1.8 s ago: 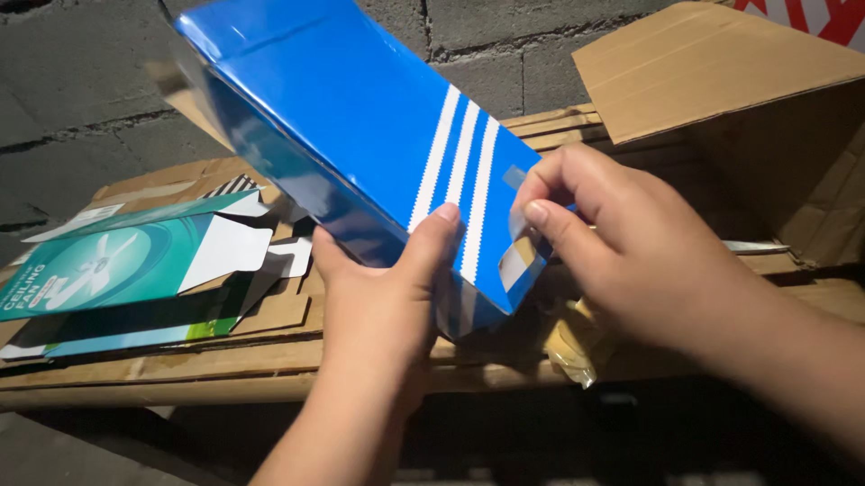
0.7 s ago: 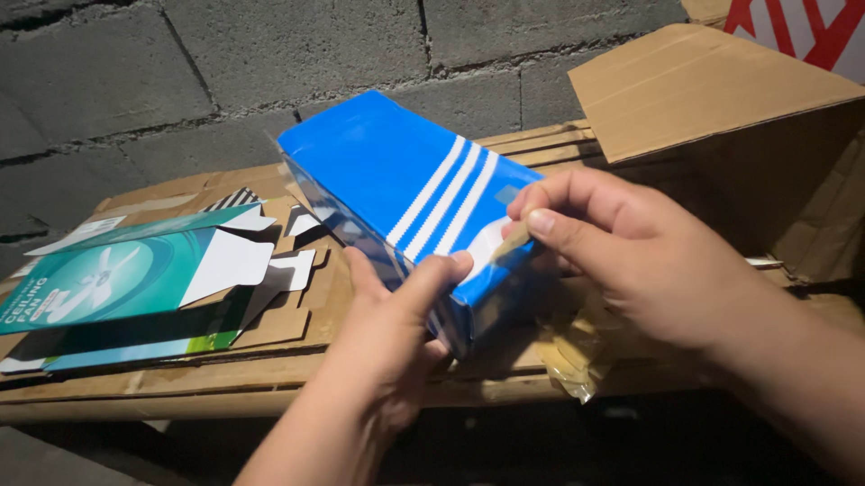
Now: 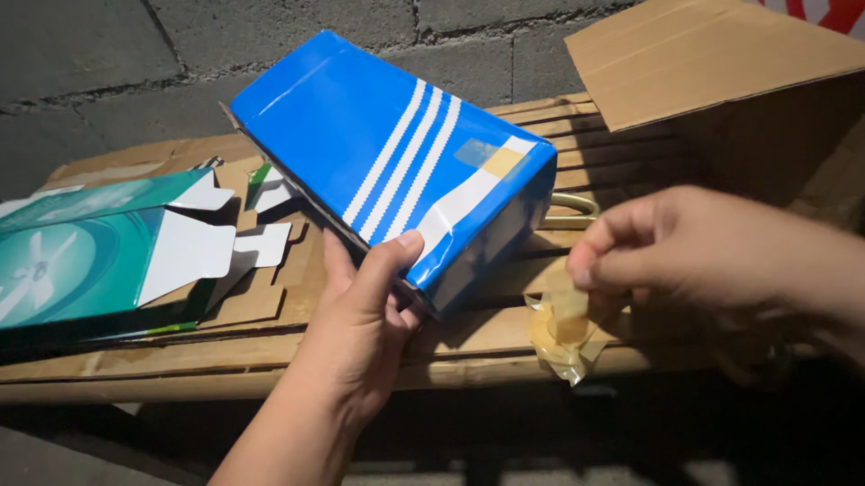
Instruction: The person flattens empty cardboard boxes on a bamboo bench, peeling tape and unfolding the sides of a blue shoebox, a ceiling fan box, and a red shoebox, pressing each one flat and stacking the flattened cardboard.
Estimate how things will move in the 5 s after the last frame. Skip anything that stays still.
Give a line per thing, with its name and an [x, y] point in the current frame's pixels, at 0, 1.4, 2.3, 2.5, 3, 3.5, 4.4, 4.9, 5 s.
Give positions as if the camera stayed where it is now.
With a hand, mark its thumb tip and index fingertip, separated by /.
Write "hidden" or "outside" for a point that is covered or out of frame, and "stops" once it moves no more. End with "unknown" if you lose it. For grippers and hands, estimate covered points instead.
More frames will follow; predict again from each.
blue shoebox with white stripes: [392, 169] [445, 126] [441, 113] [446, 122] [437, 126] [424, 123] [404, 120] [399, 121] [397, 123]
short strip of translucent tan tape: [489, 158] [489, 158] [563, 201] [560, 210] [551, 204] [547, 203] [546, 187] stops
left hand: [410, 243]/[369, 195] [494, 252]/[329, 134] [502, 253]/[332, 125] [508, 252]/[330, 121] [492, 248]/[322, 129] [483, 244]/[324, 136] [455, 236]/[316, 162] [448, 239]/[316, 166] [444, 241]/[314, 167]
right hand: [592, 282]/[587, 281] [550, 234]/[559, 188] [558, 207]/[563, 176] [565, 195]/[572, 191] [561, 182]/[568, 176] [551, 189]/[547, 194] [564, 163]/[551, 169] [568, 154]/[544, 170] [568, 153]/[545, 167]

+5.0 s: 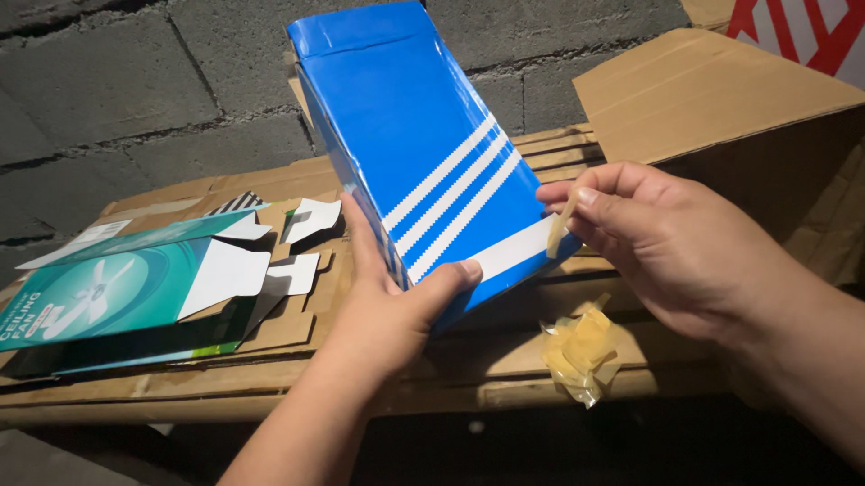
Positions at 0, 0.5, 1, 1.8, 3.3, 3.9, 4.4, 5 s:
blue shoebox with white stripes: [419, 162] [411, 169] [405, 177] [422, 198] [452, 212] [416, 188] [360, 194] [347, 234]
short strip of translucent tan tape: [560, 227] [588, 256] [577, 327] hidden hidden hidden hidden hidden
left hand: [465, 269]/[342, 202] [457, 269]/[338, 202] [451, 272]/[333, 220] [407, 275]/[408, 241] [327, 157]/[411, 191] [353, 231]/[374, 237] [282, 194]/[367, 209] [250, 172]/[344, 180]
right hand: [579, 187]/[557, 199] [586, 226]/[582, 233] [571, 341]/[576, 310] [539, 225]/[519, 210] [565, 220]/[523, 213] [501, 211]/[468, 236] [411, 312]/[403, 152] [393, 266]/[355, 182]

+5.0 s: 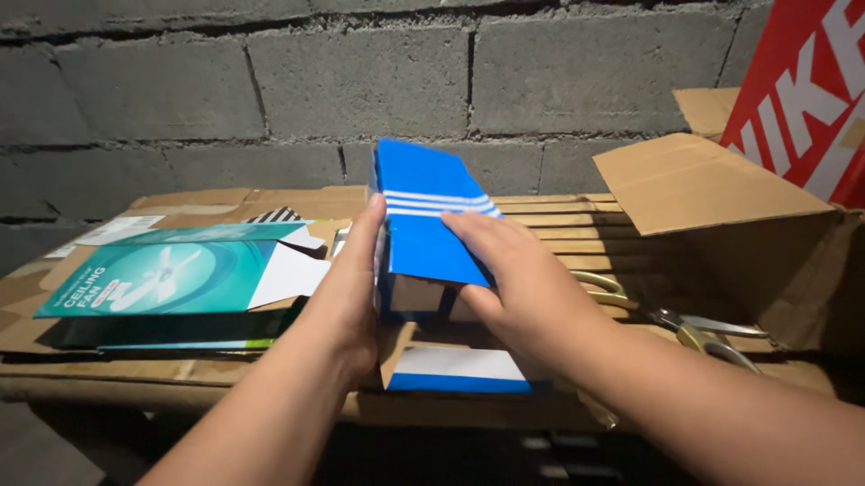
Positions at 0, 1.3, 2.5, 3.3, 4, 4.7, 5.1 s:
blue shoebox with white stripes: [432, 257] [488, 265] [466, 264] [450, 271] [375, 254] [361, 279] [370, 282]
left hand: [376, 196]/[431, 214] [435, 328]/[369, 254] [330, 296]/[348, 283] [373, 317]/[350, 260] [222, 309]/[223, 302] [419, 338]/[360, 274] [417, 337]/[358, 276]
right hand: [465, 288]/[448, 216] [580, 247]/[552, 248] [581, 239]/[553, 238] [577, 237]/[556, 234] [490, 260]/[468, 271] [477, 213]/[457, 247] [429, 320]/[443, 280]

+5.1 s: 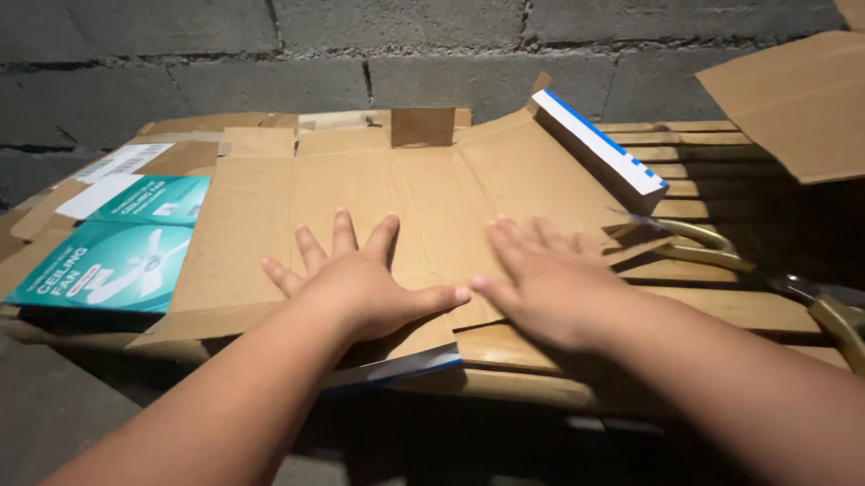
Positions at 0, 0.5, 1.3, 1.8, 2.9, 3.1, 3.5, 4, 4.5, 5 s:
blue shoebox with white stripes: [399, 229] [406, 230] [392, 217] [388, 223] [421, 223] [424, 224] [445, 232] [415, 235] [397, 234] [429, 221]
left hand: [459, 304]/[383, 221] [463, 302]/[382, 219] [488, 297]/[436, 220] [501, 292]/[446, 219] [468, 206]/[443, 178] [467, 187]/[439, 157] [467, 173]/[433, 150] [394, 229]/[349, 187] [398, 336]/[343, 228] [446, 246]/[418, 224]
right hand: [473, 280]/[490, 228] [582, 253]/[592, 204] [675, 187]/[678, 147] [526, 228]/[530, 191] [478, 232]/[480, 192] [476, 234]/[478, 191] [473, 235]/[480, 196] [474, 232]/[481, 194] [468, 222]/[485, 190] [452, 291]/[471, 235]

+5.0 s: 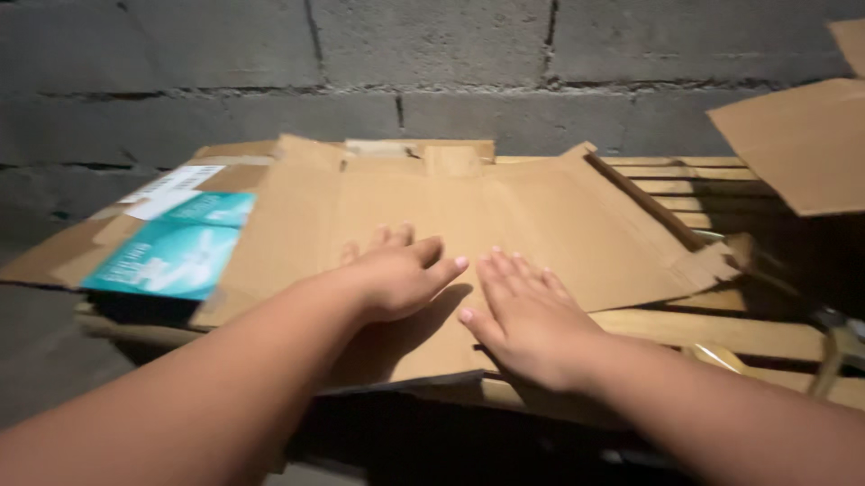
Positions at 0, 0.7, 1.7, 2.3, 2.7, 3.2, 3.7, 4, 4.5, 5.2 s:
blue shoebox with white stripes: [446, 243] [431, 248] [431, 250] [434, 245] [428, 260] [436, 254] [435, 249] [437, 251] [436, 244] [440, 230]
left hand: [461, 268]/[436, 246] [481, 265]/[467, 223] [485, 264]/[466, 224] [471, 260]/[466, 225] [410, 254]/[393, 217] [338, 237]/[298, 202] [467, 254]/[460, 219] [453, 255]/[450, 217] [456, 252]/[418, 211] [500, 283]/[468, 234]
right hand: [467, 311]/[486, 257] [507, 231]/[519, 205] [584, 233]/[605, 201] [480, 288]/[487, 244] [473, 297]/[477, 245] [478, 295]/[478, 241] [468, 273]/[475, 235] [467, 255]/[465, 220] [478, 286]/[486, 243] [511, 256]/[513, 226]

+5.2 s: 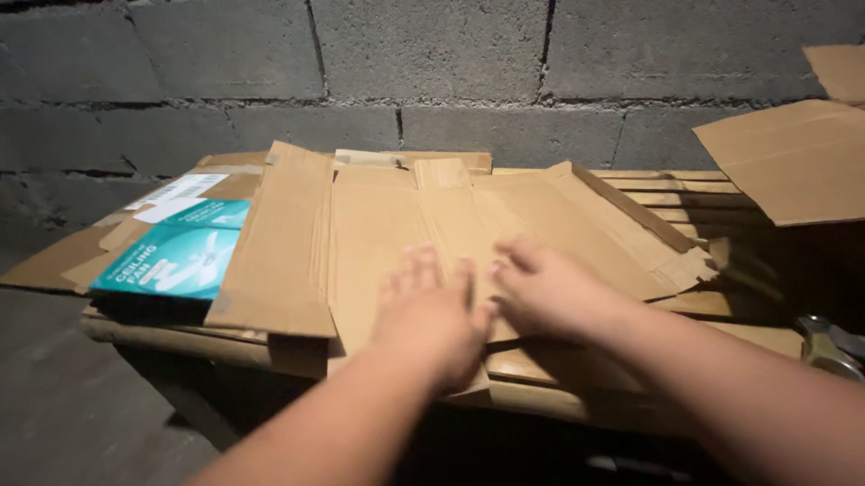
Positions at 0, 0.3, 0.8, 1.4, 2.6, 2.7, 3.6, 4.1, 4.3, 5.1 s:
blue shoebox with white stripes: [432, 250] [427, 260] [421, 263] [420, 256] [374, 273] [380, 274] [460, 101] [394, 132] [426, 245] [432, 267]
left hand: [488, 301]/[459, 254] [547, 317]/[516, 264] [538, 323]/[505, 268] [512, 262]/[471, 255] [422, 281]/[399, 241] [422, 287]/[399, 245] [426, 155]/[388, 120] [219, 168]/[301, 136] [225, 215]/[220, 253] [455, 300]/[437, 255]
right hand: [499, 276]/[502, 248] [638, 243]/[677, 214] [663, 236]/[690, 227] [633, 162]/[625, 166] [473, 308]/[510, 249] [477, 305]/[513, 251] [578, 63]/[559, 84] [565, 200]/[482, 138] [544, 305]/[473, 264] [468, 300]/[465, 260]

